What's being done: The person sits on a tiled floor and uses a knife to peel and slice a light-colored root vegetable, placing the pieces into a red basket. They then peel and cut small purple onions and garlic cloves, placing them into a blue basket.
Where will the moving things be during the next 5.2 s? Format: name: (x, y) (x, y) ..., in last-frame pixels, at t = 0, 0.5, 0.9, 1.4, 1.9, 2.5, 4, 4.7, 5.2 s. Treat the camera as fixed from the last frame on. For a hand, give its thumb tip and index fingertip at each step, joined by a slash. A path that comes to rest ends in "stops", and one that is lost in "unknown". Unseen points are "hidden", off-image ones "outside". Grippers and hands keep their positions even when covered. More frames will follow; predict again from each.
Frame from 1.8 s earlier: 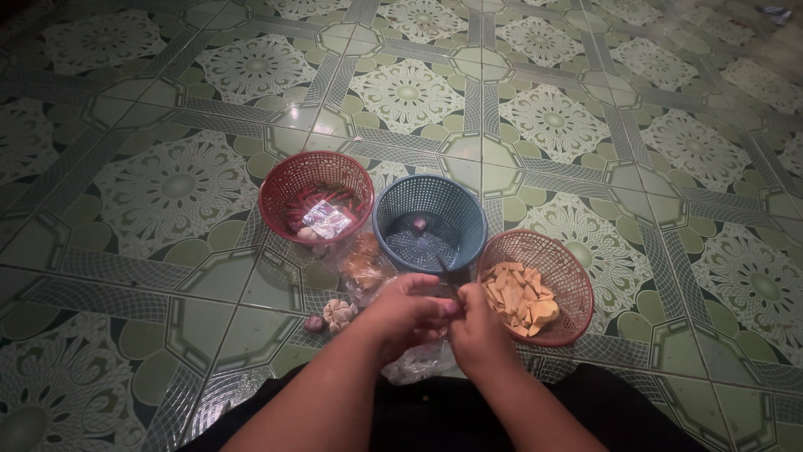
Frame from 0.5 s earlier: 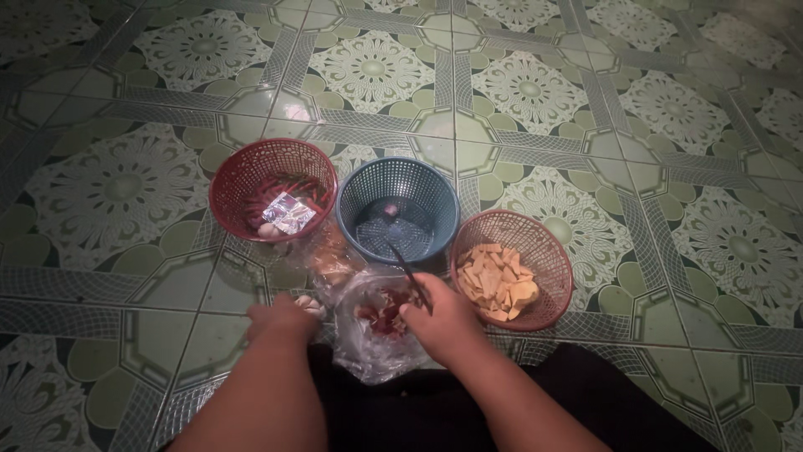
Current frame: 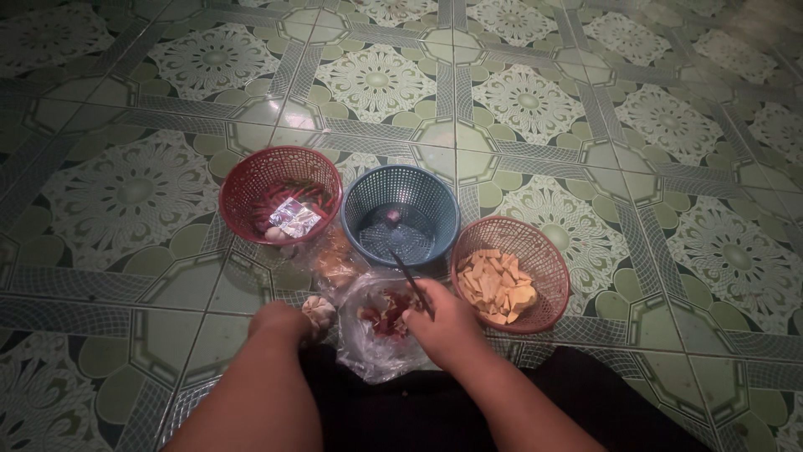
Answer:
dark-bladed knife: (413, 284) (423, 272) (415, 268) (430, 273) (432, 275) (426, 274) (446, 273) (411, 272) (426, 270)
round purple shallot: hidden (387, 250) (407, 300) (407, 290) (416, 292) (414, 293) (417, 299) stops
left hand: (313, 334)/(289, 327) (392, 258)/(387, 242) (407, 282)/(412, 276) (407, 288)/(419, 287) (425, 298)/(424, 286) (419, 297)/(418, 290) (418, 299)/(427, 288) (421, 303)/(423, 294) (423, 301)/(434, 292)
right hand: (408, 315)/(412, 287) (415, 300)/(409, 279) (417, 305)/(404, 284) (424, 305)/(414, 287) (421, 298)/(423, 291) (418, 299)/(419, 289) (439, 295)/(444, 283) (414, 298)/(429, 289) (422, 296)/(435, 282)

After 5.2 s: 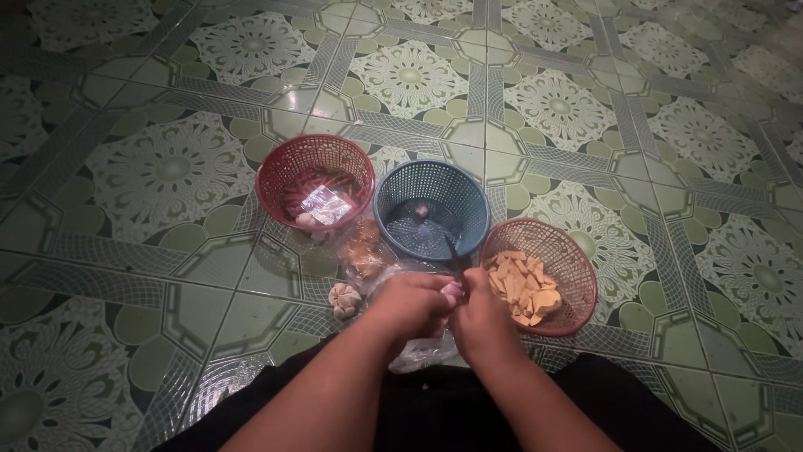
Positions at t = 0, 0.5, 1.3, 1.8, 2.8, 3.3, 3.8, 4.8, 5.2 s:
dark-bladed knife: (457, 266) (466, 269) (473, 272) (459, 268) (463, 262) (465, 262) (464, 261) (472, 264) (470, 273)
left hand: (454, 296)/(464, 287) (454, 305)/(451, 273) (446, 287)/(449, 276) (444, 280)/(444, 265) (458, 293)/(462, 271) (454, 299)/(454, 272) (467, 294)/(462, 286) (460, 306)/(460, 283) (450, 294)/(452, 274)
right hand: (452, 291)/(465, 278) (448, 297)/(458, 278) (470, 299)/(470, 285) (464, 296)/(471, 271) (458, 285)/(473, 279) (461, 285)/(472, 273) (461, 290)/(466, 278) (472, 293)/(478, 273) (468, 297)/(468, 289)

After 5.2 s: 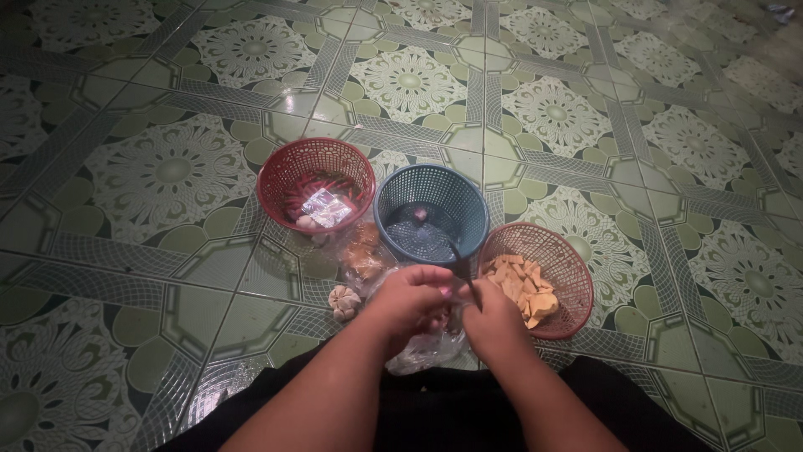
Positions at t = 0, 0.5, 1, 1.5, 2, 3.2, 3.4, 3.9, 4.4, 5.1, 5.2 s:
dark-bladed knife: (467, 276) (467, 280) (451, 284) (451, 279) (448, 280) (459, 267) (455, 266) (450, 299) (454, 292) (451, 257) (451, 252)
round purple shallot: (447, 293) (444, 288) (440, 288) (445, 290) (443, 289) (455, 296) (456, 290) (435, 260) (415, 231) stops
garlic bulb: (344, 301) (344, 301) (344, 301) (344, 301) (344, 301) (344, 301) (344, 301) (344, 301) (344, 301) (407, 253) (433, 252)
left hand: (448, 297)/(449, 277) (441, 283)/(436, 267) (442, 296)/(437, 266) (450, 296)/(438, 274) (450, 292)/(443, 277) (450, 299)/(444, 281) (446, 294)/(445, 272) (421, 227)/(422, 229) (376, 287)/(362, 264) (417, 253)/(410, 254) (436, 253)/(436, 256)
right hand: (466, 300)/(465, 292) (453, 297)/(449, 286) (457, 303)/(455, 281) (454, 302)/(463, 285) (457, 304)/(466, 287) (461, 297)/(466, 282) (454, 297)/(464, 291) (448, 322)/(452, 320) (453, 323)/(457, 319) (447, 282)/(443, 265) (449, 277)/(445, 259)

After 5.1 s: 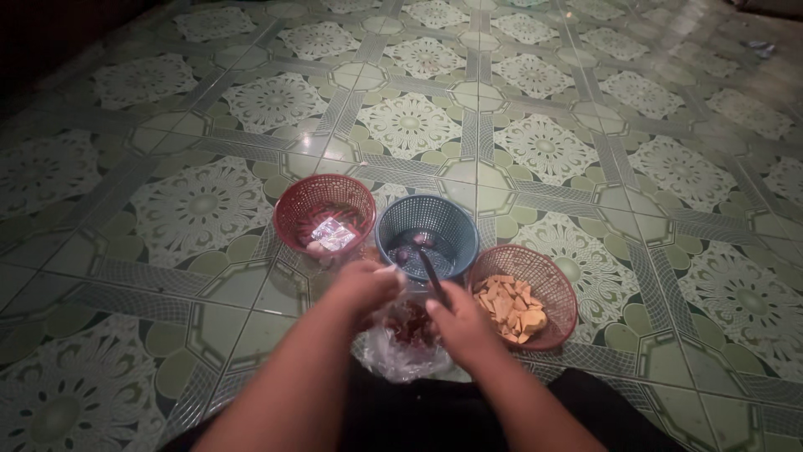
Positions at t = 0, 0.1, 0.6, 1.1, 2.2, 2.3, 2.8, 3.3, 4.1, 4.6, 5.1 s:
dark-bladed knife: (434, 280) (433, 275) (468, 304) (465, 317) (476, 311) (481, 311) (450, 287) stops
garlic bulb: (390, 277) (411, 275) (427, 314) (420, 328) (403, 331) (414, 335) (421, 334) hidden hidden (424, 336) hidden
left hand: (402, 277)/(397, 278) (417, 277)/(420, 279) (426, 311)/(431, 303) (421, 315)/(433, 317) (414, 300)/(426, 310) (430, 303)/(424, 312) (434, 310)/(433, 302) (442, 316)/(436, 311) (442, 313)/(441, 313) (437, 317)/(435, 305) (438, 326)/(440, 315)
right hand: (430, 304)/(428, 288) (431, 300)/(429, 282) (441, 302)/(427, 296) (443, 308)/(428, 305) (447, 307)/(445, 300) (451, 304)/(450, 299) (447, 316)/(439, 298) (441, 314)/(449, 301) (445, 313)/(451, 306) stops

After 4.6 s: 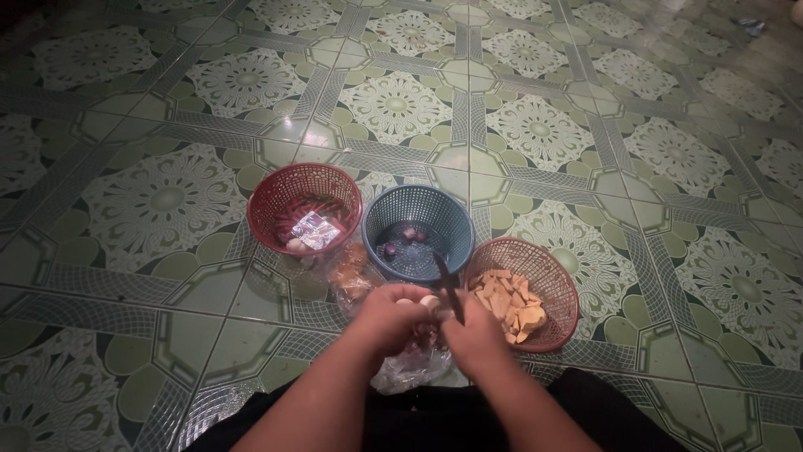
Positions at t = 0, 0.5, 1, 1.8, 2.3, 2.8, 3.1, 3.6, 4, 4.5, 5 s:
dark-bladed knife: (449, 288) (446, 286) (460, 287) (468, 288) (440, 294) (443, 284) (441, 288) (449, 284) (444, 296) (453, 292) (473, 268)
pale garlic clove: (429, 303) (440, 311) (447, 303) (426, 295) (426, 293) (440, 301) (436, 298) (442, 304) (427, 306) (421, 311) (437, 263)
left hand: (437, 313)/(434, 300) (437, 322)/(440, 311) (442, 306)/(443, 290) (428, 300)/(434, 300) (423, 292)/(429, 295) (443, 307)/(447, 310) (438, 301)/(440, 305) (445, 311)/(443, 306) (427, 310)/(430, 311) (418, 306)/(425, 315) (419, 315)/(416, 304)
right hand: (444, 315)/(445, 297) (441, 309)/(447, 303) (440, 310)/(445, 295) (453, 306)/(456, 302) (444, 317)/(449, 293) (441, 302)/(451, 296) (441, 306)/(451, 294) (441, 306)/(450, 297) (442, 325)/(448, 313) (435, 310)/(434, 302) (448, 266)/(454, 261)

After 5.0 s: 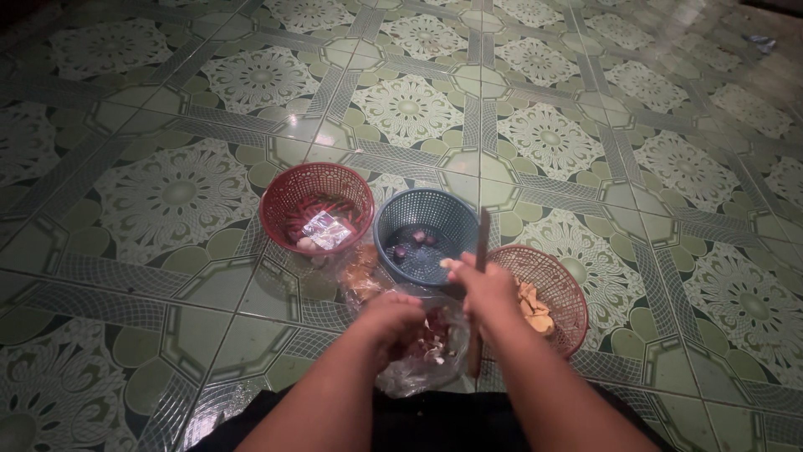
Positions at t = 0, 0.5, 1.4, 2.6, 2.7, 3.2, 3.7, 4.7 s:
dark-bladed knife: (481, 270) (462, 292) (442, 288) (448, 286) (451, 287) stops
left hand: (426, 316)/(422, 304) (430, 302)/(433, 307) (444, 317)/(436, 317) (447, 312)/(446, 314) (447, 313)/(449, 310) (435, 314)/(436, 297) (440, 320)/(444, 311) (449, 322)/(452, 315)
right hand: (456, 268)/(461, 262) (439, 316)/(436, 305) (443, 316)/(450, 303) (448, 311)/(454, 301) (451, 310)/(456, 299) (449, 323)/(456, 286) (449, 319)/(446, 307) (442, 315)/(451, 309)

